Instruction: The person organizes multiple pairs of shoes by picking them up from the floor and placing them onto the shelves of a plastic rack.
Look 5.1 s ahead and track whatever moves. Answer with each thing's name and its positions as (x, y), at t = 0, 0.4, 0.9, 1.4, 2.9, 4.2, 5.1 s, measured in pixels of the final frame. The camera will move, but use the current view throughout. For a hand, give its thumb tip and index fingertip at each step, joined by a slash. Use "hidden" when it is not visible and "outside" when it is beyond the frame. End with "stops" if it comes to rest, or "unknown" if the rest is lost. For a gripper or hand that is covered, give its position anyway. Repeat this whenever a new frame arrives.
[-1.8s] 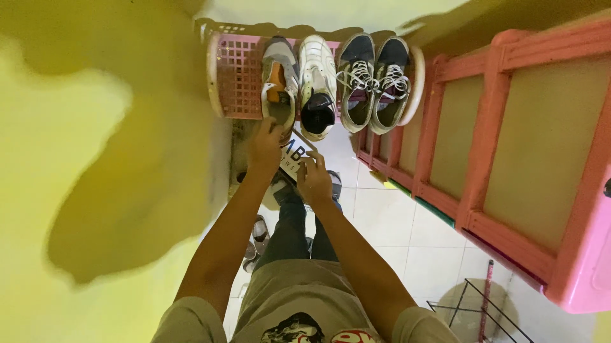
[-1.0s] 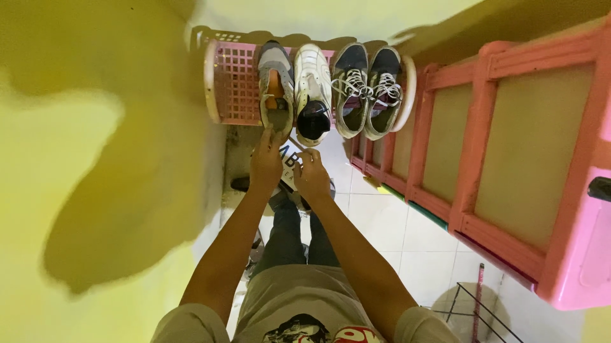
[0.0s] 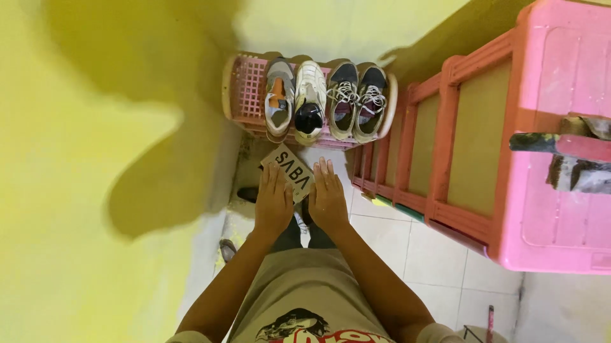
left hand: (289, 186)/(281, 168) (302, 208)/(290, 188) (294, 231)/(279, 212) (281, 272)/(262, 254) (335, 342)/(312, 342) outside outside
right hand: (314, 184)/(316, 165) (322, 201)/(321, 179) (318, 222)/(313, 198) (304, 256)/(298, 234) (347, 294)/(325, 285) outside outside

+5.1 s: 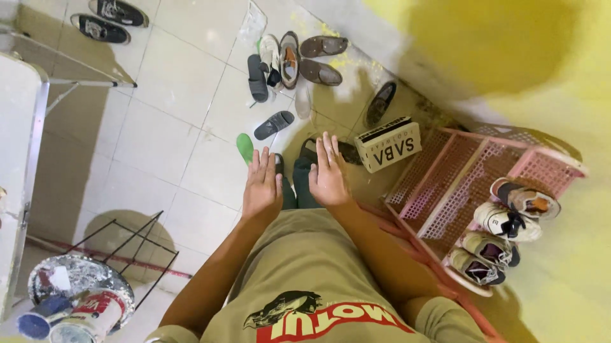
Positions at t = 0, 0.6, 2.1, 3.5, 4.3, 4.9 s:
grey and orange sneaker: (289, 60) (289, 60) (291, 65) (332, 131) (424, 193) (461, 198)
white sneaker with black lining: (270, 60) (270, 60) (270, 60) (301, 134) (411, 173) (474, 174)
left hand: (278, 176)/(272, 153) (269, 138)/(262, 120) (277, 92)/(277, 92) (293, 165)/(289, 162) (377, 194)/(376, 189) (427, 186)/(427, 181)
right hand: (315, 166)/(320, 138) (292, 136)/(297, 114) (291, 93)/(289, 90) (314, 178)/(318, 173) (398, 227)/(410, 220) (429, 218)/(446, 218)

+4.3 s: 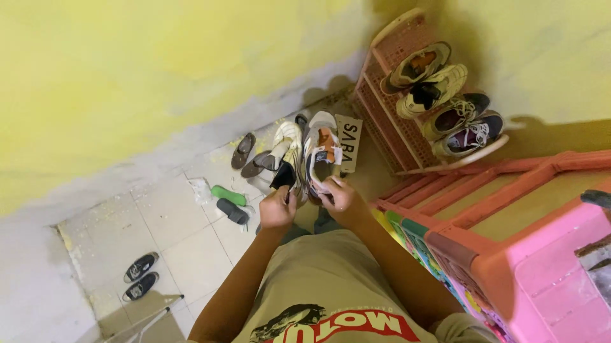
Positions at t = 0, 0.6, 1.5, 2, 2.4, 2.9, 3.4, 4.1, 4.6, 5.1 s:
grey and orange sneaker: (323, 155) (353, 121) (369, 99) (387, 84) (390, 80) (393, 50) (404, 37) stops
white sneaker with black lining: (286, 160) (313, 118) (336, 87) (346, 75) (346, 77) (353, 48) (359, 39) (350, 40) (345, 45) (345, 63)
left hand: (293, 192)/(289, 191) (310, 152)/(306, 150) (319, 116)/(318, 112) (334, 101)/(334, 95) (335, 94)/(335, 87) (336, 69)/(339, 62) (343, 55)/(345, 47) (342, 49)/(341, 43) (337, 53)/(336, 47) (332, 71)/(333, 65)
right hand: (320, 195)/(317, 183) (337, 164)/(345, 151) (337, 135)/(346, 126) (355, 123)/(364, 114) (359, 115)/(366, 107) (357, 84)/(363, 77) (361, 74)/(370, 66) (372, 68)/(376, 62) (377, 68)/(384, 56) (362, 106)/(368, 102)

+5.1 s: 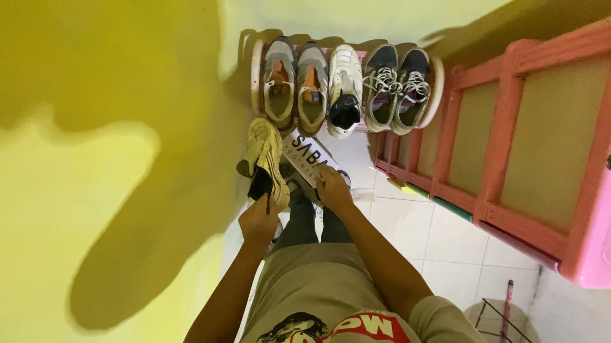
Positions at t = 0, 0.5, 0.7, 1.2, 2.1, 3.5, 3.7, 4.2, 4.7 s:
white sneaker with black lining: (345, 91) (345, 91) (345, 91) (345, 91) (345, 91) (349, 105) (350, 120) (356, 158) (368, 173)
white sneaker with black lining: (265, 165) (291, 182) (303, 182) (323, 180) (331, 180) (328, 192) (321, 189) (327, 179) (336, 178)
left hand: (272, 199)/(267, 194) (296, 215)/(290, 209) (306, 217)/(301, 210) (327, 212)/(322, 207) (326, 212)/(324, 206) (324, 225)/(320, 220) (319, 220)/(317, 217) (325, 209)/(320, 212) (331, 207)/(329, 203)
right hand: (317, 178)/(317, 167) (334, 173)/(334, 161) (344, 171)/(344, 161) (357, 172)/(357, 160) (362, 180)/(366, 166) (359, 151)/(356, 142) (357, 162)/(355, 153) (355, 196)/(356, 186) (361, 211)/(362, 203)

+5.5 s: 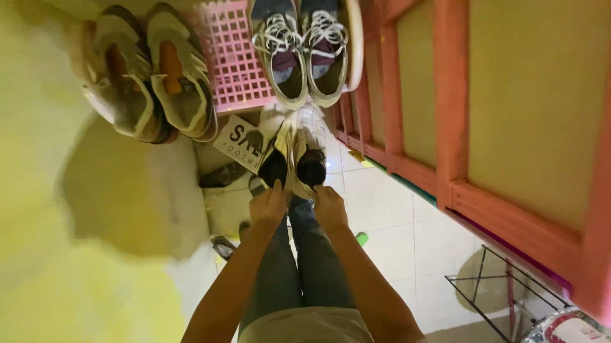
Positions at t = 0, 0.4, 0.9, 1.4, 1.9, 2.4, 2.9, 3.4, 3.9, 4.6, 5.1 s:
white sneaker with black lining: (308, 152) (318, 144) (315, 133) (314, 112) stops
white sneaker with black lining: (275, 152) (276, 142) (282, 131) (283, 114) stops
left hand: (283, 188)/(279, 178) (283, 175)/(278, 165) (288, 161)/(285, 152) (291, 132)/(292, 119) (295, 170)/(286, 151) (285, 222)/(273, 198) (277, 241)/(264, 218) (238, 276)/(221, 250) (225, 308)/(201, 282) (274, 248)/(258, 224) (287, 302)/(267, 279)
right hand: (317, 194)/(315, 187) (318, 189)/(317, 182) (317, 175)/(313, 168) (320, 132)/(315, 126) (303, 170)/(309, 151) (301, 224)/(304, 195) (306, 238)/(300, 211) (264, 279)/(264, 237) (257, 300)/(256, 258) (304, 266)/(291, 224) (300, 298)/(276, 263)

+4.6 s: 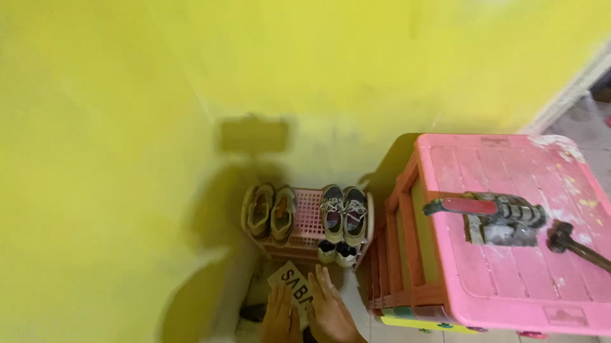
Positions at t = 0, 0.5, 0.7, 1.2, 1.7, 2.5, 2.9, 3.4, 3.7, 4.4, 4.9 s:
left hand: (297, 299)/(293, 281) (293, 337)/(286, 318) (277, 333)/(268, 313) outside/(243, 339) outside outside outside outside outside outside outside
right hand: (312, 302)/(313, 274) (305, 315)/(300, 284) (293, 323)/(286, 288) (273, 336)/(266, 300) outside/(252, 318) outside outside outside outside outside outside

